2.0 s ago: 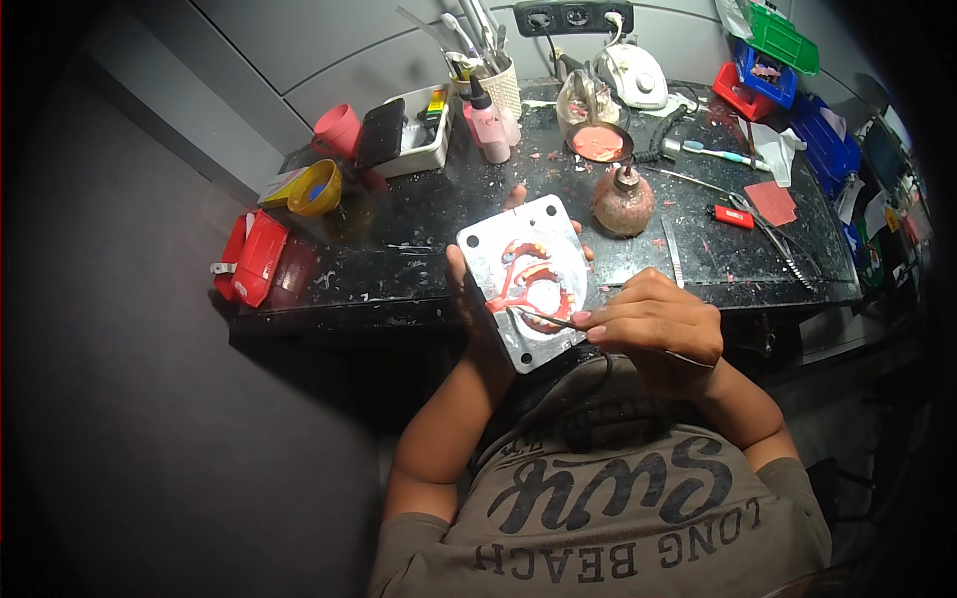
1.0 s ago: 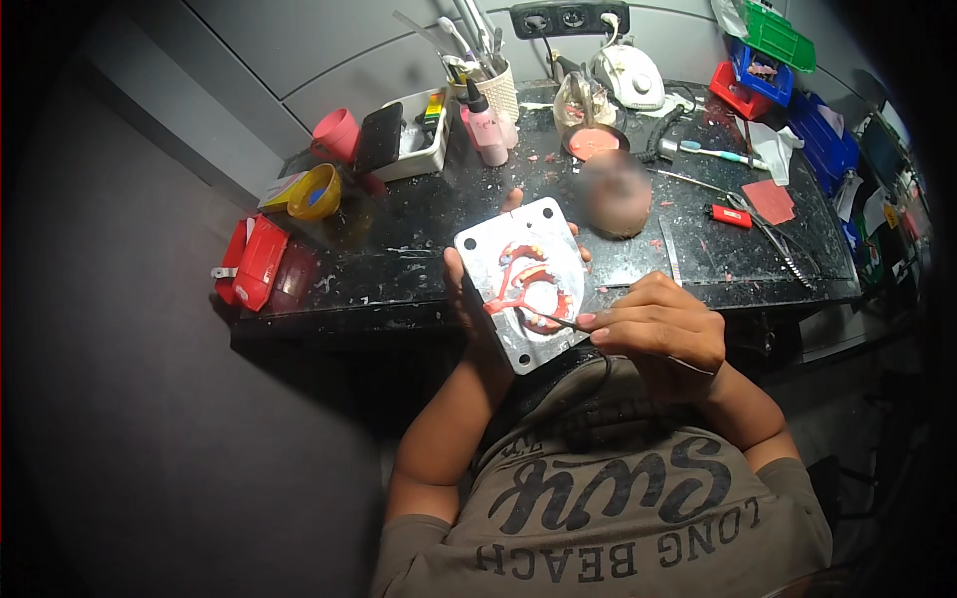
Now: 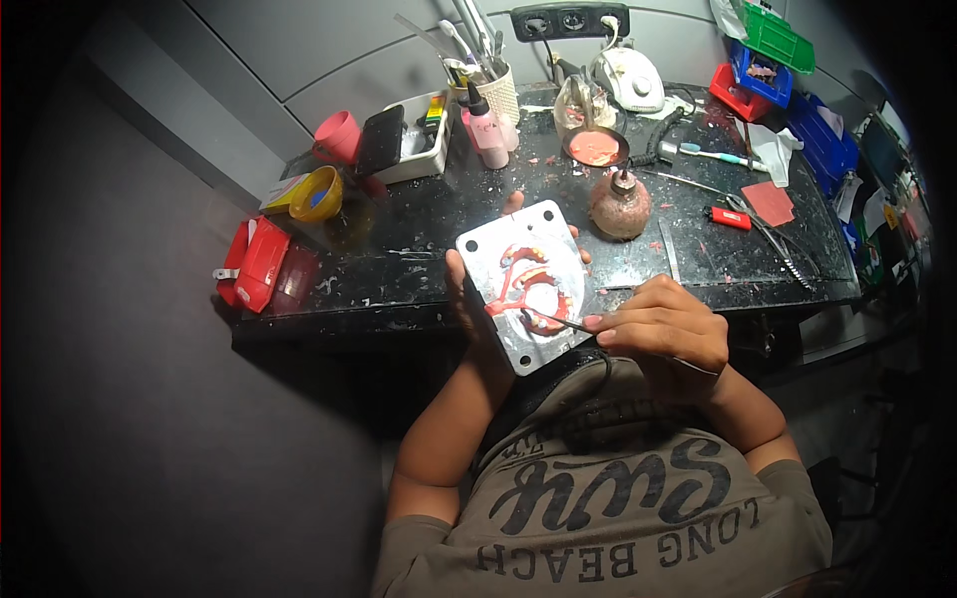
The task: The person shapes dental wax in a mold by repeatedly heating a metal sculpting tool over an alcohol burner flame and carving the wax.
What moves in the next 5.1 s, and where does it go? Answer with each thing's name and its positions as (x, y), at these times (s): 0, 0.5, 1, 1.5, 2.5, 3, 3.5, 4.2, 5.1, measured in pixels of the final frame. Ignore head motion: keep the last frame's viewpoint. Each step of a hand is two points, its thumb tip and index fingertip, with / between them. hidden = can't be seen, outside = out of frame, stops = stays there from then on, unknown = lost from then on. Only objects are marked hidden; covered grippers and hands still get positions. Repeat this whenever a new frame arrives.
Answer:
square metal denture mold with pink wax: (526, 287) (526, 286) (515, 283) (496, 253) (531, 288) (529, 289) (525, 287) (515, 277) (508, 274)
metal wax sculpting tool: (615, 339) (690, 254) (696, 182) (700, 150) (679, 264) (662, 273) (657, 275) (687, 142) (630, 268)
left hand: (429, 245)/(518, 187) (422, 241)/(516, 186) (417, 243)/(529, 194) (408, 242)/(510, 187) (595, 347)/(480, 211) (593, 347)/(476, 211) (586, 341)/(467, 210) (514, 330)/(474, 213) (498, 330)/(470, 211)
right hand: (618, 345)/(605, 330) (675, 250)/(667, 235) (699, 178)/(687, 170) (694, 145)/(683, 137) (669, 262)/(665, 256) (645, 276)/(647, 268) (646, 275)/(647, 270) (672, 140)/(668, 131) (600, 280)/(611, 270)

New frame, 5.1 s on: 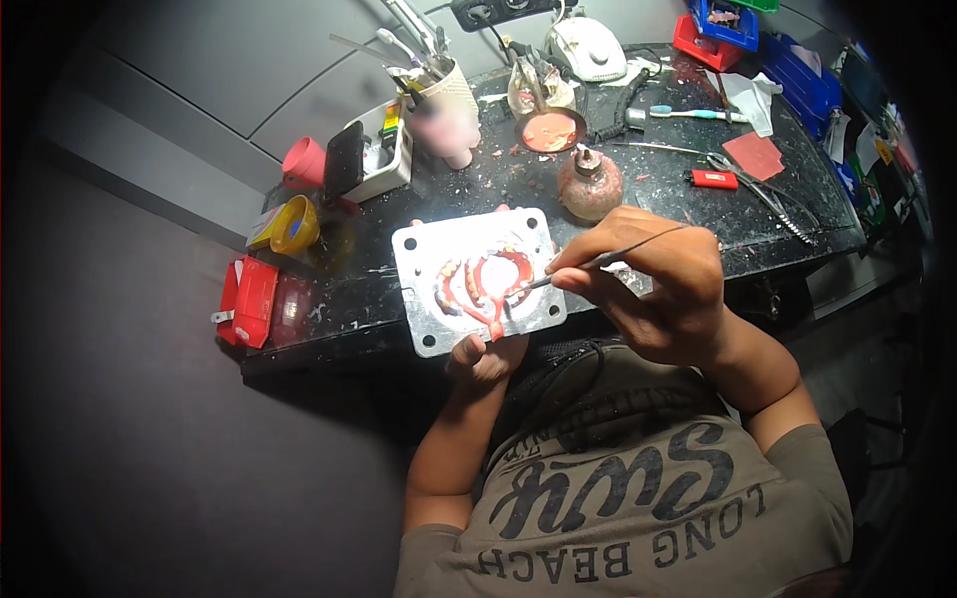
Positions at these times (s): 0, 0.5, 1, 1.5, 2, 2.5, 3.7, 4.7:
metal wax sculpting tool: (595, 262) (592, 269) (591, 268) (591, 267) (593, 256) (593, 254) (583, 260) (657, 127)

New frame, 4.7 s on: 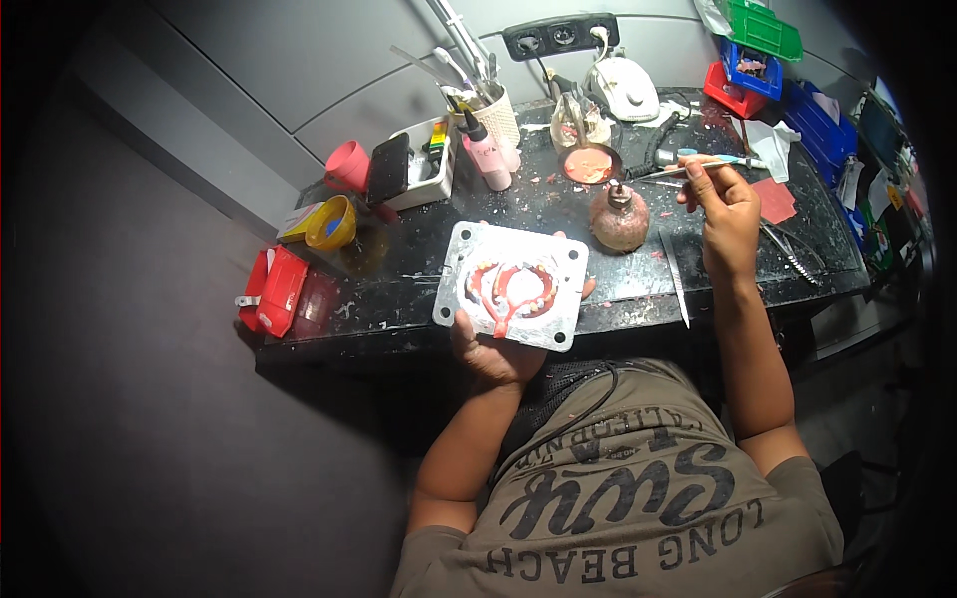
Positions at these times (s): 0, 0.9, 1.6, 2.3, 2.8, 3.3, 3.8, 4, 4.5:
square metal denture mold with pink wax: (511, 286) (532, 286) (548, 279) (547, 284) (548, 292) stops
metal wax sculpting tool: (683, 169) (692, 169) (628, 247) (601, 235) (583, 311) (581, 321) (583, 329) (581, 321) (584, 335)
left hand: (448, 309)/(499, 220) (450, 296)/(523, 225) (471, 280)/(546, 227) (459, 269)/(552, 228) (443, 255)/(544, 229) (442, 258)/(541, 237) (443, 255)/(544, 232) (442, 258)/(544, 237) (444, 257)/(545, 229)
right hand: (689, 158)/(678, 155) (692, 158)/(681, 154) (616, 247)/(610, 244) (590, 237)/(586, 229) (576, 316)/(567, 291) (577, 335)/(565, 314) (580, 339)/(568, 316) (576, 334)/(563, 310) (579, 344)/(567, 325)

